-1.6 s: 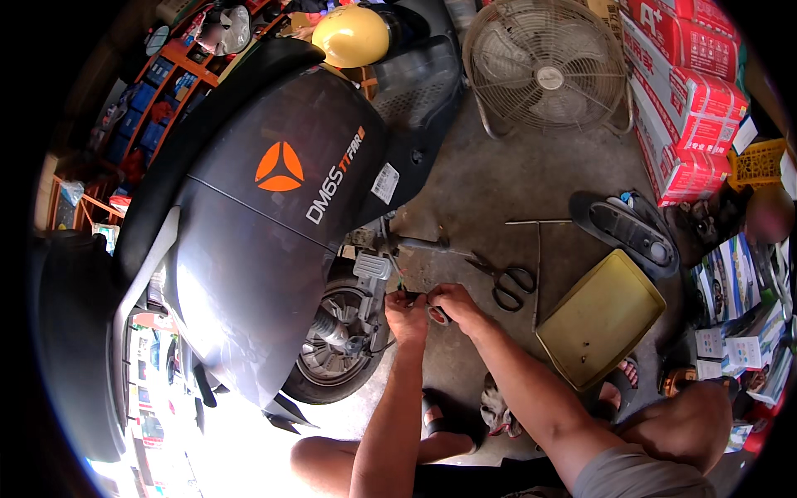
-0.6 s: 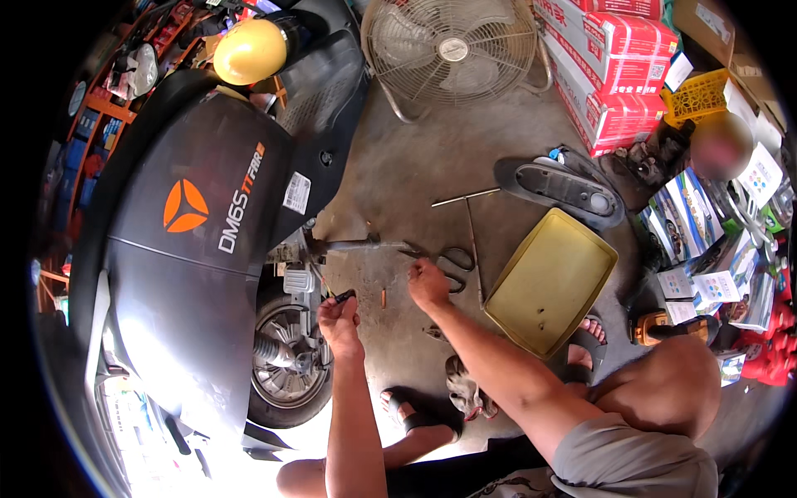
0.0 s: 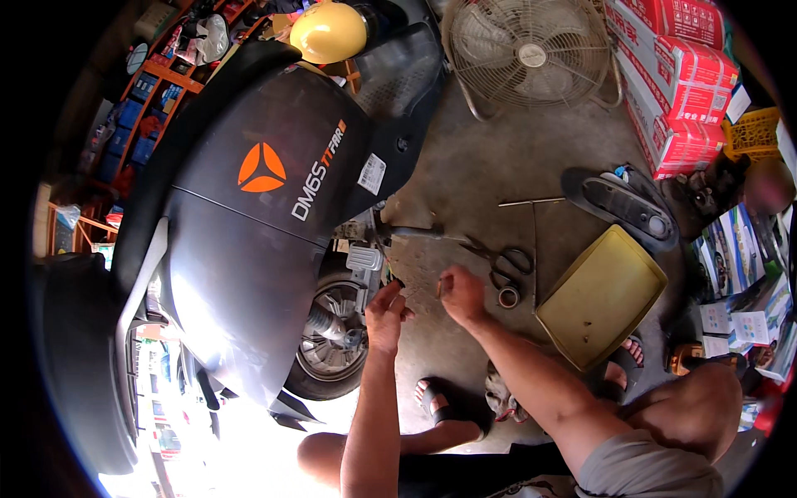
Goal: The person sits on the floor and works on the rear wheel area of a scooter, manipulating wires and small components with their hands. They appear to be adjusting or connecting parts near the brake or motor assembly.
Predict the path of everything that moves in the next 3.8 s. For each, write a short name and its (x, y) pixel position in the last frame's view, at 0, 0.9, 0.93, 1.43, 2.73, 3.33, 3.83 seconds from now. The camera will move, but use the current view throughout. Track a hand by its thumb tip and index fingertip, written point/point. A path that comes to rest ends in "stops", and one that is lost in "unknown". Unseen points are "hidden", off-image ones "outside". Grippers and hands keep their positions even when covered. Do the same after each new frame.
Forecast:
left hand: (402, 299)/(397, 284) (387, 296)/(385, 285) (385, 296)/(384, 286) (382, 296)/(381, 281) (399, 281)/(399, 283) (393, 283)/(393, 285) (392, 283)/(392, 284)
right hand: (445, 279)/(447, 275) (398, 290)/(405, 282) (398, 291)/(404, 282) (396, 285)/(403, 280) (405, 274)/(407, 275) (406, 278)/(407, 279) (409, 280)/(410, 282)

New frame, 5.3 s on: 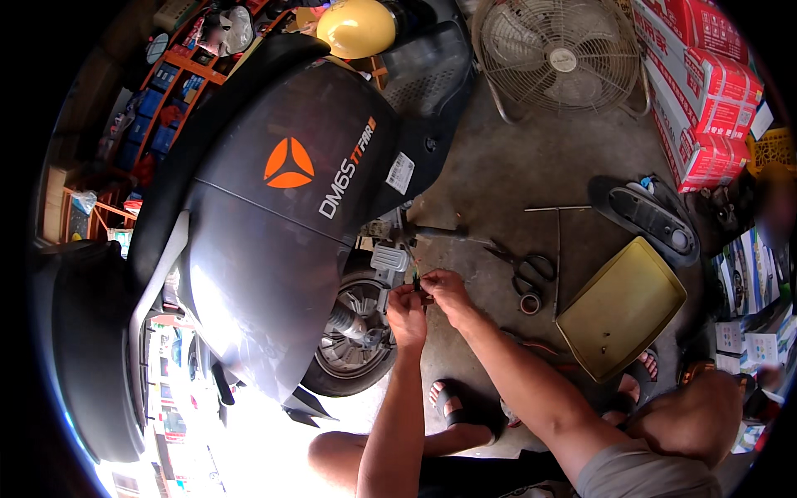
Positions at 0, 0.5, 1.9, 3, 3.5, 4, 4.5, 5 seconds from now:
left hand: (416, 292)/(413, 287) (415, 284)/(416, 286) (426, 287)/(421, 281) (425, 277)/(419, 283) (424, 277)/(421, 285) (426, 277)/(419, 283) (424, 279)/(419, 282) (428, 288)/(420, 284)
right hand: (420, 279)/(420, 280) (422, 285)/(422, 281) (432, 276)/(431, 288) (436, 283)/(440, 292) (438, 284)/(442, 293) (434, 283)/(431, 288) (435, 290)/(433, 296) (434, 279)/(432, 281)

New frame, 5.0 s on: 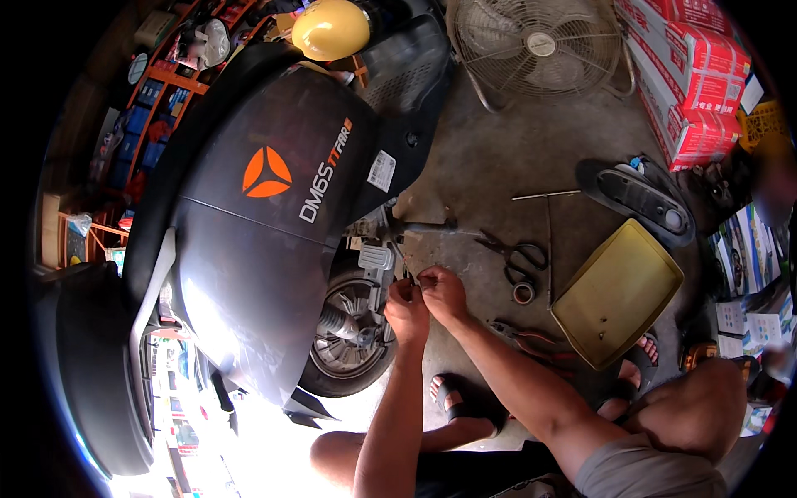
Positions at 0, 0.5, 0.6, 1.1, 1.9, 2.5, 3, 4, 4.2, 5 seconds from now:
left hand: (416, 285)/(409, 282) (402, 291)/(404, 285) (399, 291)/(402, 285) (400, 292)/(407, 285) (411, 282)/(409, 282) (418, 278)/(415, 283) (418, 278)/(411, 283) (415, 286)/(411, 285) stops

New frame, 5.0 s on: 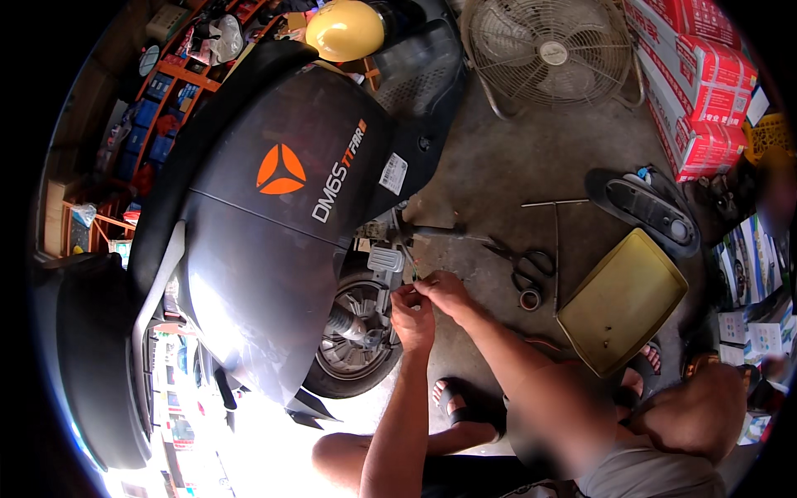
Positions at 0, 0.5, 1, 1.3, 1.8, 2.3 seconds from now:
left hand: (426, 294)/(411, 290) (422, 301)/(409, 294) (421, 320)/(413, 314) stops

